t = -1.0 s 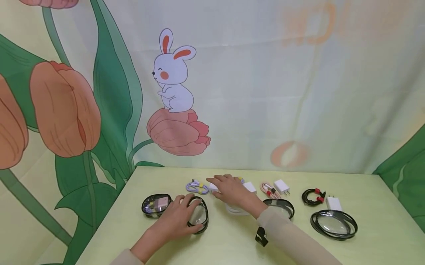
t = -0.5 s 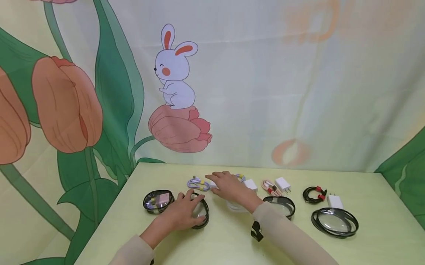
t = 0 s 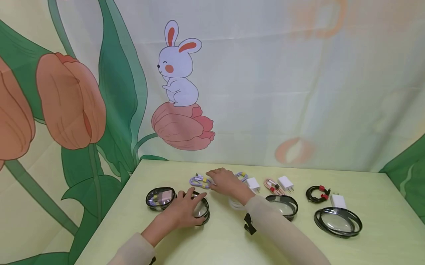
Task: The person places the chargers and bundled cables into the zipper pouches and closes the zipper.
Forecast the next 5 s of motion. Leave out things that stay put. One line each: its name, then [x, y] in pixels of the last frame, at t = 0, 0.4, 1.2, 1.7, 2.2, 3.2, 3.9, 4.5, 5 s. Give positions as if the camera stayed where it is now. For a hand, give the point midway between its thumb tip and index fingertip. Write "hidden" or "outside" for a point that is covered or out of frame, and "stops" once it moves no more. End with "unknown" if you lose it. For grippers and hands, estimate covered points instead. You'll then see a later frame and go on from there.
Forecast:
black-rimmed clear zipper pouch: [199, 209] [199, 208] [198, 208] [198, 207] [200, 205] [201, 199] stops
coiled purple cable with yellow tie: [201, 182] [201, 181] [199, 181] [198, 177] [204, 173] [209, 174] [209, 179] [208, 185] [204, 192]
left hand: [202, 197] [201, 197] [199, 198] [199, 197] [200, 196] [201, 189] stops
right hand: [204, 174] [200, 174] [197, 176] [197, 171] [201, 168] [206, 171] [207, 176] [206, 182] [204, 185]

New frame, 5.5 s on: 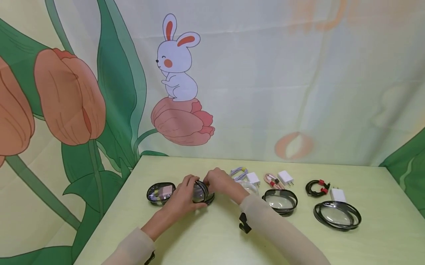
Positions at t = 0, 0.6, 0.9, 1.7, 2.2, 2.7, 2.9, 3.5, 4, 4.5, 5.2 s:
white charger plug: [218, 175] [218, 175] [218, 175] [216, 175] [215, 176] [215, 176] [216, 175] [216, 173] [217, 171] [217, 174] [210, 185]
right hand: [203, 184] [201, 184] [202, 188] [210, 171] [208, 173] [208, 173] [208, 173] [207, 170] [208, 167] [208, 170] [204, 178]

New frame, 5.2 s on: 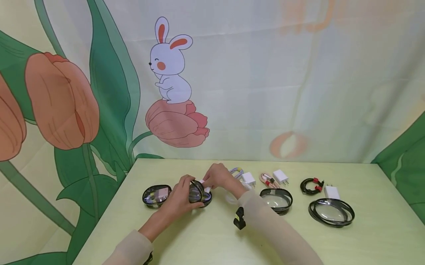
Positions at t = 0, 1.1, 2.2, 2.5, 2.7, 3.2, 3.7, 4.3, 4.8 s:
white charger plug: [205, 186] [198, 192] [197, 193] [198, 192] [196, 191] [195, 192] hidden hidden hidden
right hand: [200, 179] [202, 175] [207, 174] [202, 176] [202, 179] [205, 180] [204, 181] [209, 187] [209, 189]

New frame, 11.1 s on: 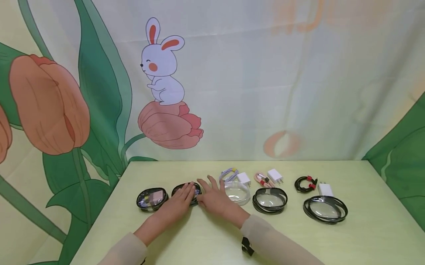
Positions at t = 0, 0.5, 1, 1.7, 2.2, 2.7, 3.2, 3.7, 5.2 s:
white-rimmed clear zipper pouch: [236, 193] [236, 193] [236, 193] [236, 193] [235, 193] [235, 195] [229, 197] [228, 198] [223, 199]
left hand: [188, 188] [186, 188] [182, 190] [207, 187] [223, 186] [224, 190] [226, 191] [229, 189] [222, 190]
right hand: [196, 194] [193, 196] [189, 197] [224, 170] [231, 169] [234, 168] [233, 168] [233, 168] [227, 167]

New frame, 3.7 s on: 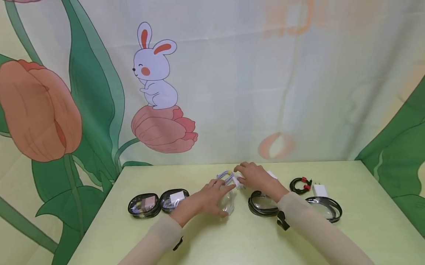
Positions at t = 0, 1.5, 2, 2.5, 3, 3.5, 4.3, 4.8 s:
white-rimmed clear zipper pouch: [224, 201] [219, 202] [217, 203] [216, 200] [216, 197] stops
left hand: [225, 192] [217, 193] [216, 193] [213, 190] [214, 187] [216, 187] [215, 185] [215, 183]
right hand: [229, 170] [223, 169] [220, 172] [217, 173] [216, 174] [216, 174] [217, 173] [219, 170]

